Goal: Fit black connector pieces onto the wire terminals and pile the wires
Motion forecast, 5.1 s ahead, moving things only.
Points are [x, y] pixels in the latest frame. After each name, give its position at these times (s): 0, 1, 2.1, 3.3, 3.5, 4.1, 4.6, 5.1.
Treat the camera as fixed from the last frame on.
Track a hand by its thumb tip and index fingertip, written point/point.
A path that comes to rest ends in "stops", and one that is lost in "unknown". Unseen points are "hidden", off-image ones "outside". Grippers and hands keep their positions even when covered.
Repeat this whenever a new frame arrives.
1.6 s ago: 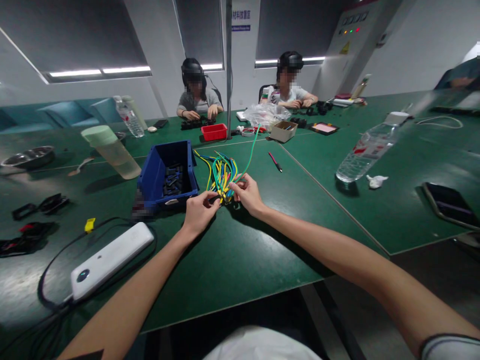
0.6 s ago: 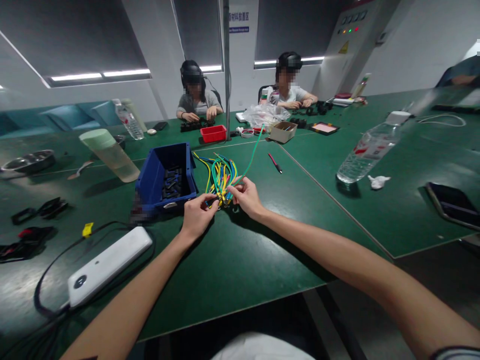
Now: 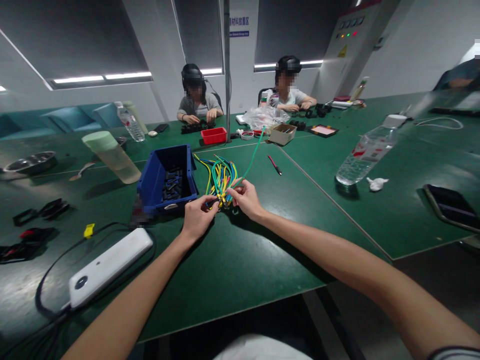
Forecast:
right hand: [227, 189]/[232, 186] [225, 191]/[231, 189] [223, 194]/[228, 191] [221, 196]/[226, 194] stops

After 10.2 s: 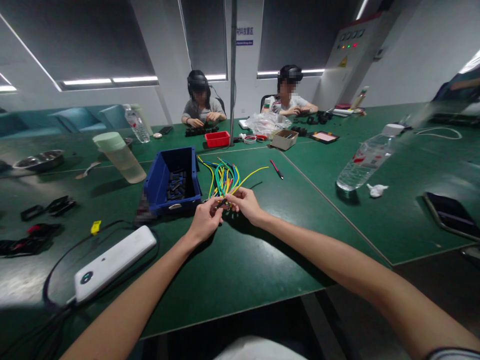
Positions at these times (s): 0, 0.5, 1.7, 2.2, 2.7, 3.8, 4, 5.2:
green-yellow wire: [247, 178] [251, 178] [255, 173] [260, 169] [285, 156] [269, 159] [268, 161] [266, 162]
black connector piece: [222, 204] [223, 202] [225, 202] [238, 194] [257, 180] hidden hidden hidden
left hand: [224, 210]/[226, 201] [223, 206]/[228, 201] [225, 209]/[227, 200] [218, 207]/[222, 201] [220, 211]/[222, 202] [219, 210]/[221, 205] [218, 209]/[219, 204] [216, 209]/[217, 209]
right hand: [226, 196]/[229, 198] [226, 195]/[227, 196] [228, 196]/[231, 188] [239, 190]/[242, 184] [258, 176]/[261, 173] [269, 177]/[267, 175] [272, 176]/[271, 173] [276, 176]/[277, 173]

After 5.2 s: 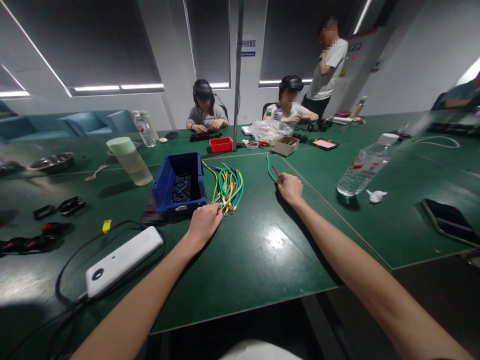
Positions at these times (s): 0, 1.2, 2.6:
green-yellow wire: [269, 167] [272, 168] [278, 170]
left hand: [221, 211]/[221, 211] [225, 213]/[231, 204] [232, 212]/[235, 208]
right hand: [278, 181]/[279, 178] [279, 178]/[277, 177] [244, 183]/[247, 189]

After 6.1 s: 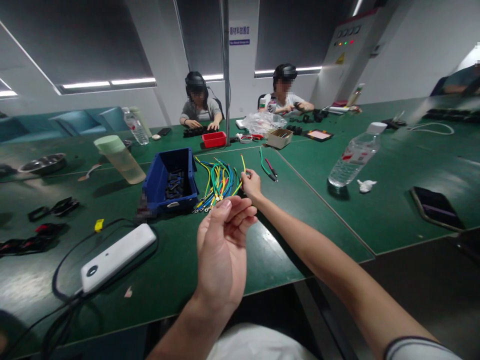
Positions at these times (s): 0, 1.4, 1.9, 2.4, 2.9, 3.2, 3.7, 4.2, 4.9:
black connector piece: hidden hidden hidden hidden [172, 172] [184, 180] [200, 201] [205, 204] [211, 203]
right hand: [242, 172]/[242, 170] [241, 172]/[242, 170] [241, 172]/[242, 170] [243, 170]/[243, 169] [243, 170]/[240, 175] [241, 169]/[240, 172] [237, 172]/[235, 179] [232, 192]/[235, 183] [233, 188]/[234, 188]

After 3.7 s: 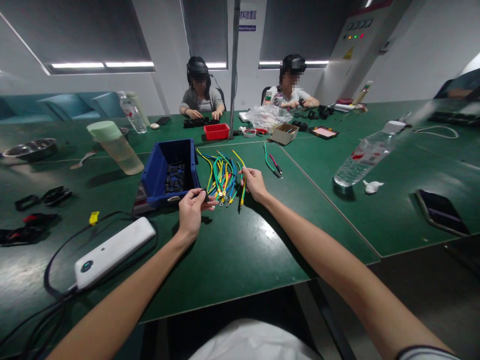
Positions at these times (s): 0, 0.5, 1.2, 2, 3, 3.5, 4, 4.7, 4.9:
green-yellow wire: [245, 177] [246, 185] [246, 183] [247, 183] [253, 178] [256, 177] stops
black connector piece: [204, 196] [209, 199] [216, 199] stops
left hand: [207, 192]/[204, 192] [211, 197]/[209, 195] [216, 201]/[215, 193] [224, 207]/[219, 203] [221, 206]/[216, 199] stops
right hand: [243, 167]/[240, 174] [238, 188]/[240, 179] [239, 184]/[239, 184] [241, 182]/[241, 183] [238, 186]/[247, 184] stops

